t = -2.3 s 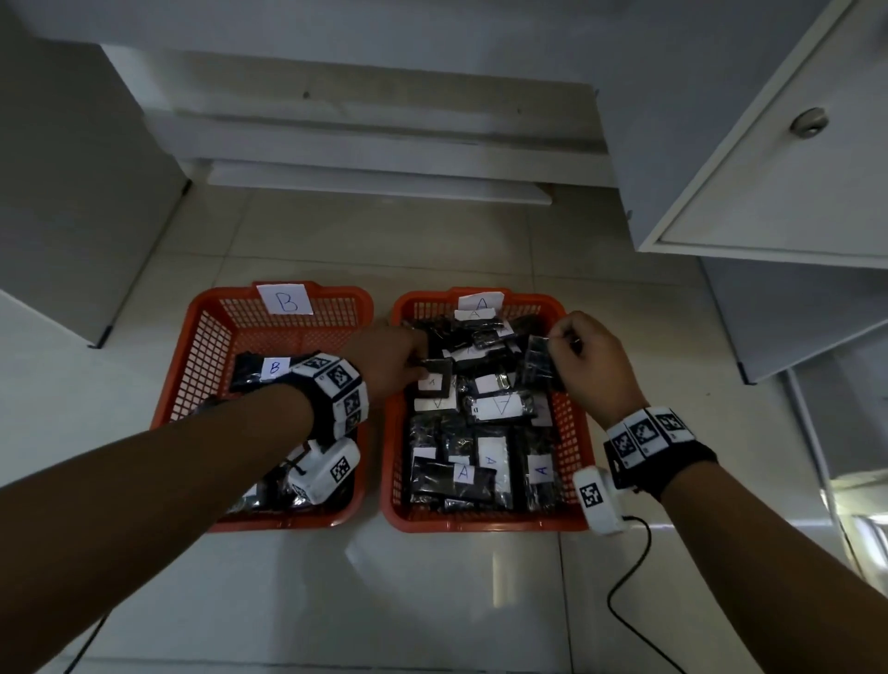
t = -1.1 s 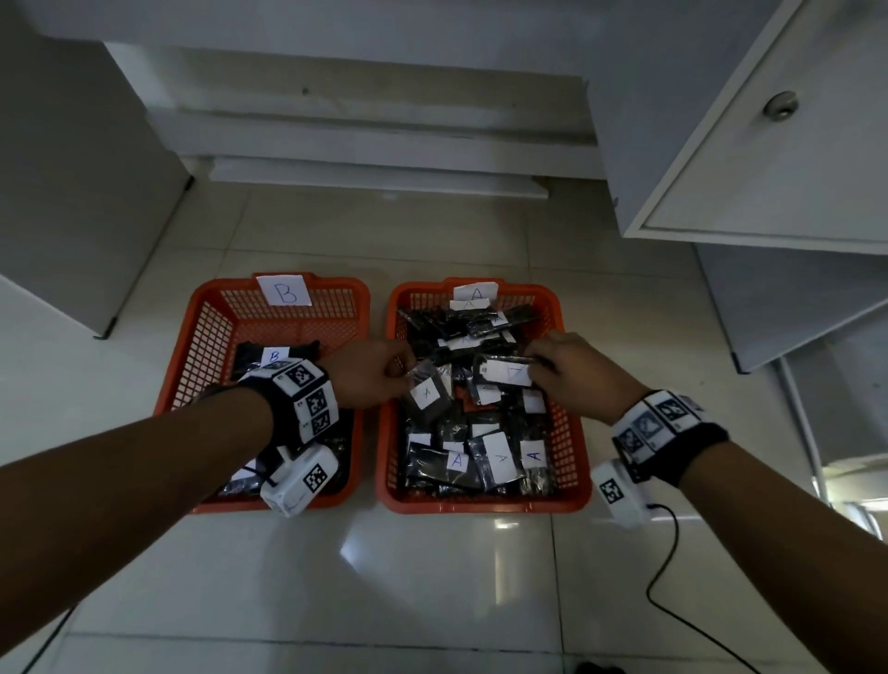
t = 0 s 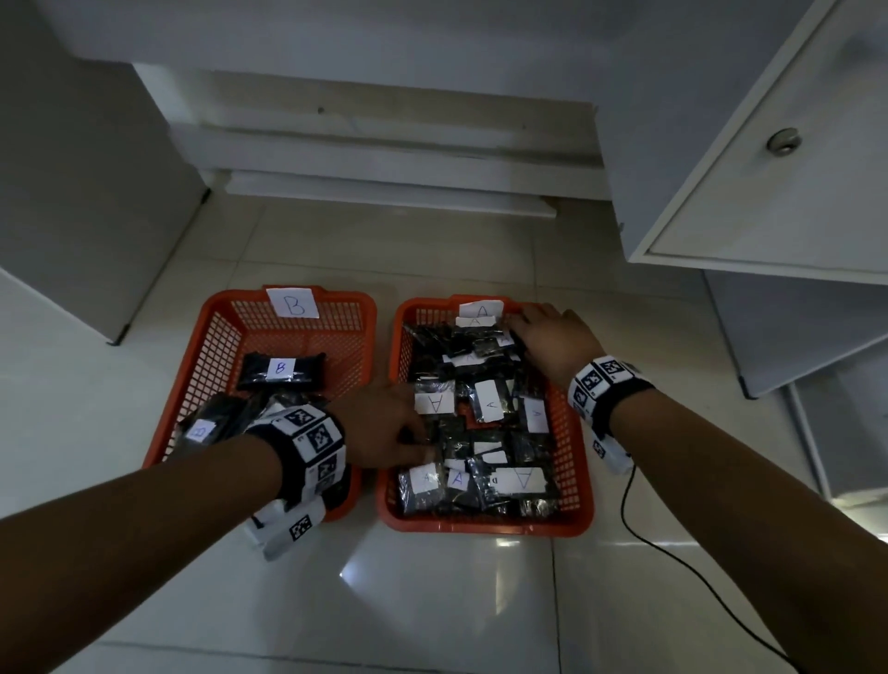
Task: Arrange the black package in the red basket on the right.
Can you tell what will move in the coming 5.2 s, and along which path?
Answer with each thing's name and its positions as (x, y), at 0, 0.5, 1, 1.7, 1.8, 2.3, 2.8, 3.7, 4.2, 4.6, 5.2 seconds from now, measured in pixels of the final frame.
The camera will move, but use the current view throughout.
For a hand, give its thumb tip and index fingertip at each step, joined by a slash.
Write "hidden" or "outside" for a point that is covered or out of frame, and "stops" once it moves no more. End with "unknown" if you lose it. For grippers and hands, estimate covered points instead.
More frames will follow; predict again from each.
slim black package with small A label: hidden hidden (414, 329) (421, 348) (431, 361) (434, 345) (397, 346) (402, 344) (424, 345) (421, 380) (397, 376)
black package with white A label: (488, 400) (488, 400) (481, 402) (471, 394) (492, 399) (505, 398) (528, 375) (505, 405) stops
left hand: (430, 453)/(419, 444) (468, 322)/(466, 375) (389, 309)/(378, 341) (417, 324)/(412, 342) (430, 336)/(422, 344) (427, 327)/(393, 364) (387, 327)/(358, 365) (393, 324)/(371, 360) (416, 325)/(400, 354) (422, 361)/(400, 374) (396, 360)/(374, 369)
right hand: (514, 356)/(509, 318) (525, 363)/(521, 347) (488, 399)/(494, 383) (483, 393)/(488, 384) (500, 380)/(498, 374) (534, 394)/(527, 387) (519, 402)/(522, 357) (507, 417)/(489, 390) (515, 417)/(490, 394) (514, 347)/(516, 316) (489, 354)/(496, 327)

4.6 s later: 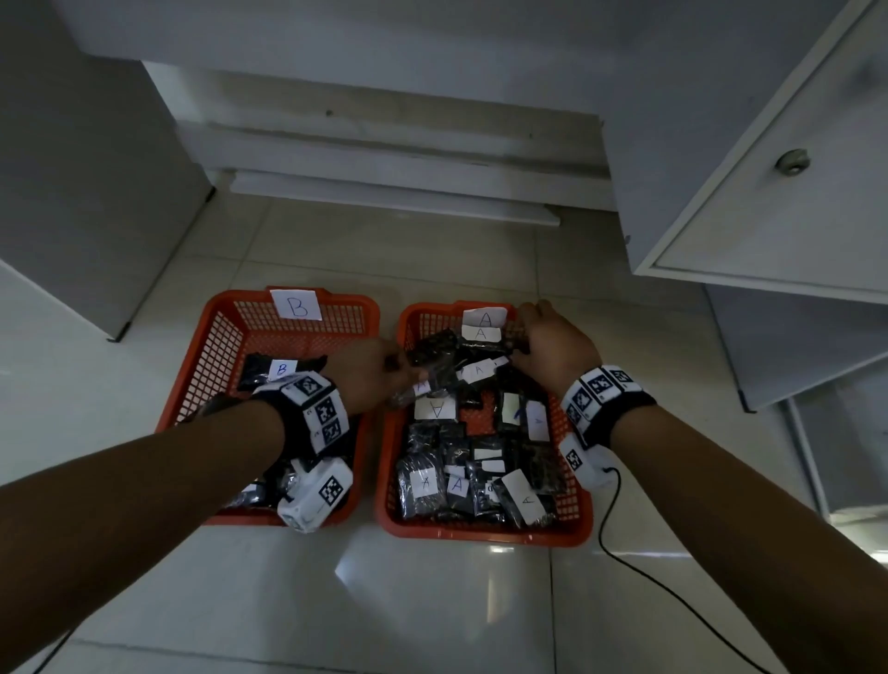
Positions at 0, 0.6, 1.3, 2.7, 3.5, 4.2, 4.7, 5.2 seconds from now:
slim black package with small A label: (423, 385) (401, 381) (405, 368) (404, 362) (406, 361) (412, 347) (413, 344) (440, 442)
black package with wide A label: (483, 335) (478, 341) (481, 350) (482, 419) stops
long shiny black package with A label: (479, 371) (479, 371) (479, 371) (479, 371) (472, 376) (501, 385) (464, 471) (546, 355)
left hand: (425, 367)/(402, 379) (399, 364)/(376, 373) (404, 351)/(386, 363) (402, 346)/(381, 362) (403, 344)/(383, 362) (405, 335)/(387, 350) (409, 338)/(391, 351) (467, 415)/(445, 403)
right hand: (516, 354)/(519, 323) (492, 360)/(499, 335) (488, 368)/(489, 352) (499, 408)/(493, 399) (494, 375)/(490, 366) (516, 384)/(512, 380) (477, 457)/(481, 458) (558, 345)/(565, 361)

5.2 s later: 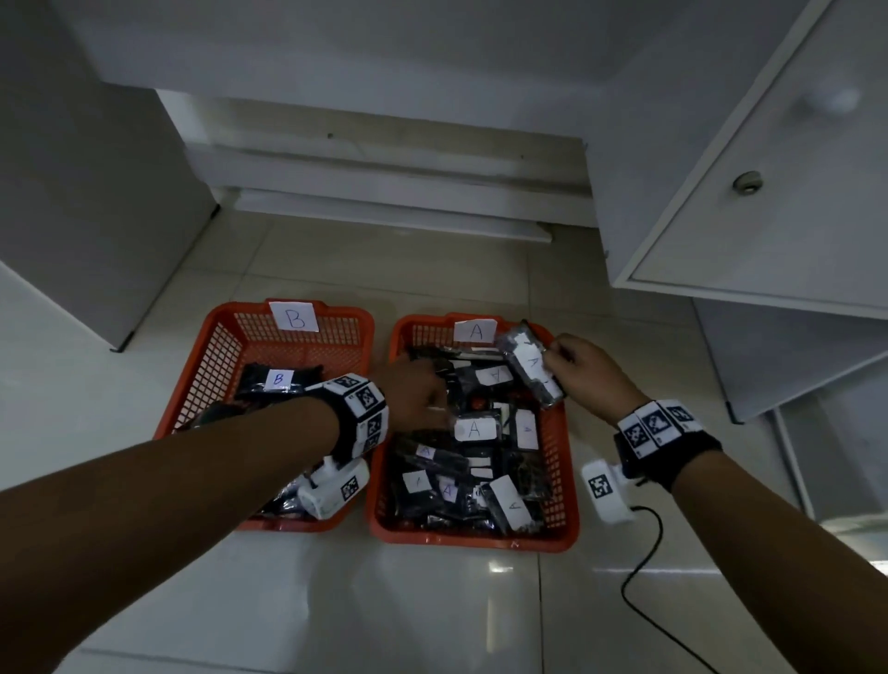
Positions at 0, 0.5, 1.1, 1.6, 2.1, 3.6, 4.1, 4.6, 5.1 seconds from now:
long shiny black package with A label: (530, 364) (551, 359) (525, 369) (496, 373) (494, 377) (477, 371) hidden hidden hidden
flat black package with large A label: (493, 375) (493, 375) (463, 341) (442, 323) (431, 309) (408, 307) (399, 305) (388, 300) (403, 302)
black package with blue-lettered label: hidden hidden hidden hidden hidden hidden (421, 358) (435, 359) (418, 423)
left hand: (456, 423)/(436, 412) (477, 391)/(466, 344) (433, 325)/(436, 317) (408, 314)/(413, 302) (393, 306)/(396, 289) (371, 302)/(371, 288) (362, 303)/(363, 288) (353, 301)/(351, 286) (370, 298)/(367, 284)
right hand: (544, 355)/(552, 371) (566, 356)/(570, 371) (543, 359)/(529, 351) (515, 355)/(490, 350) (505, 372)/(499, 359) (486, 340)/(493, 360) (406, 381)/(424, 351) (458, 351)/(453, 355) (492, 390)/(485, 386)

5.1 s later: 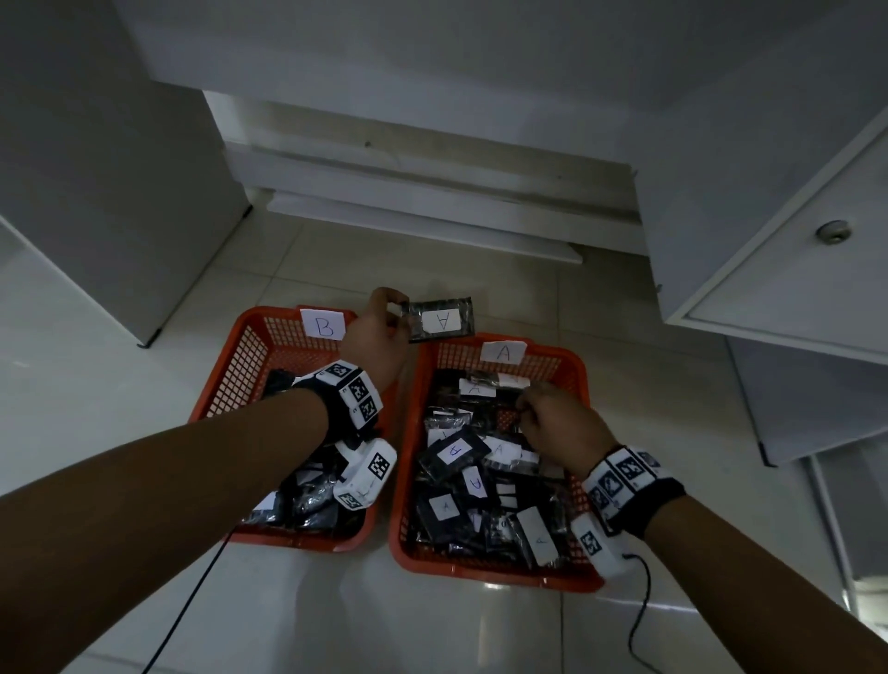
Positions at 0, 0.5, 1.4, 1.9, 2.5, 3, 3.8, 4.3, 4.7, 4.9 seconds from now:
flat black package with large A label: (440, 320) (435, 324) (424, 326) (434, 326) (430, 329) (440, 349) (460, 445) (489, 447) stops
small black package with white A label: hidden hidden hidden (523, 386) (513, 390) (509, 393) (549, 389) (574, 367) (576, 362) (563, 368)
left hand: (407, 314)/(404, 299) (402, 318)/(398, 304) (390, 325)/(390, 308) (400, 321)/(399, 305) (398, 324)/(396, 310) (407, 336)/(405, 324) (445, 412)/(436, 412) (513, 410)/(507, 366) (497, 405)/(491, 368) (476, 389)/(467, 348)
right hand: (523, 415)/(515, 410) (520, 405)/(523, 410) (491, 438)/(500, 424) (539, 371)/(527, 368) (526, 387)/(515, 365) (521, 431)/(512, 410) (566, 389)/(568, 401) (587, 382)/(589, 385) (589, 375)/(593, 377) (577, 377)/(587, 368)

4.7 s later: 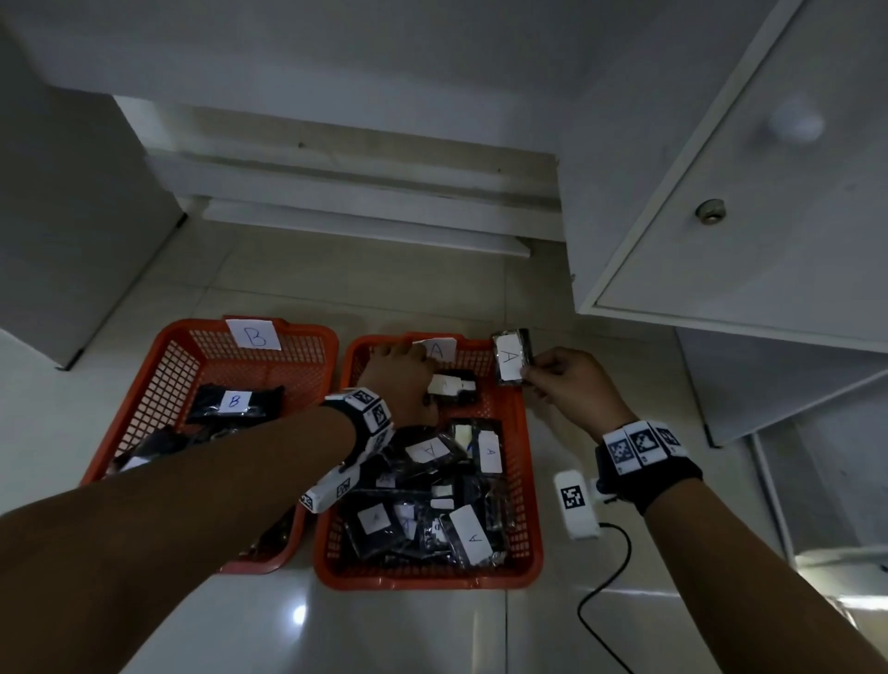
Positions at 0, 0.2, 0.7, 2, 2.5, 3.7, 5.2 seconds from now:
small black package with white A label: (511, 357) (498, 364) (472, 390) hidden hidden hidden hidden
narrow black package with red A label: hidden (422, 363) (397, 358) (438, 388) (426, 375) (424, 347) (387, 353)
left hand: (435, 406)/(430, 368) (410, 392)/(402, 350) (385, 389)/(373, 353) (427, 405)/(425, 395) (400, 382)/(405, 360) (388, 361)/(381, 349) (347, 369)/(339, 356)
right hand: (523, 369)/(529, 372) (511, 372)/(522, 362) (494, 407)/(491, 413) (466, 398)/(452, 381) (469, 396)/(461, 361) (463, 388)/(465, 367) (455, 466)/(436, 427)

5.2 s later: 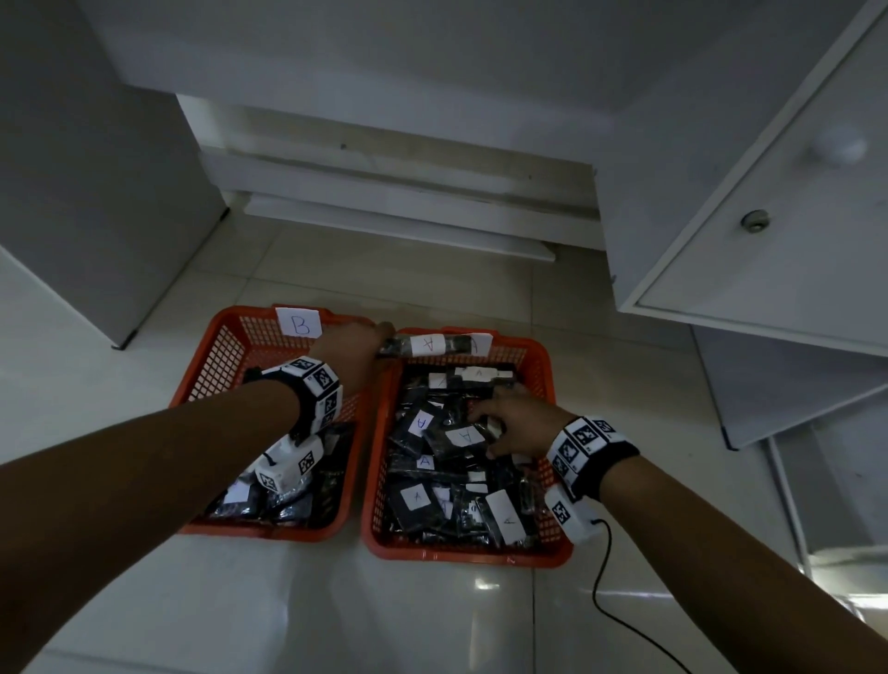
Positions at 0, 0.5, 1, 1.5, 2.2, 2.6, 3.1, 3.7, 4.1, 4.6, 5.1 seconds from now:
black package with long A label: (505, 517) (505, 517) (505, 517) (505, 517) (484, 516) stops
slim black package with small A label: (429, 464) (429, 464) (429, 464) (429, 464) (429, 464) (423, 465) (511, 382) (454, 471) stops
flat black package with large A label: (465, 436) (469, 412) (482, 403) (473, 410) stops
right hand: (488, 454)/(469, 417) (492, 440)/(484, 397) (509, 426)/(495, 386) (525, 452)/(512, 442) (484, 490)/(487, 492) (442, 485)/(429, 451) (518, 391)/(518, 382) (464, 434)/(474, 434) (478, 448)/(480, 429) (495, 428)/(482, 428) (490, 417)/(474, 394)

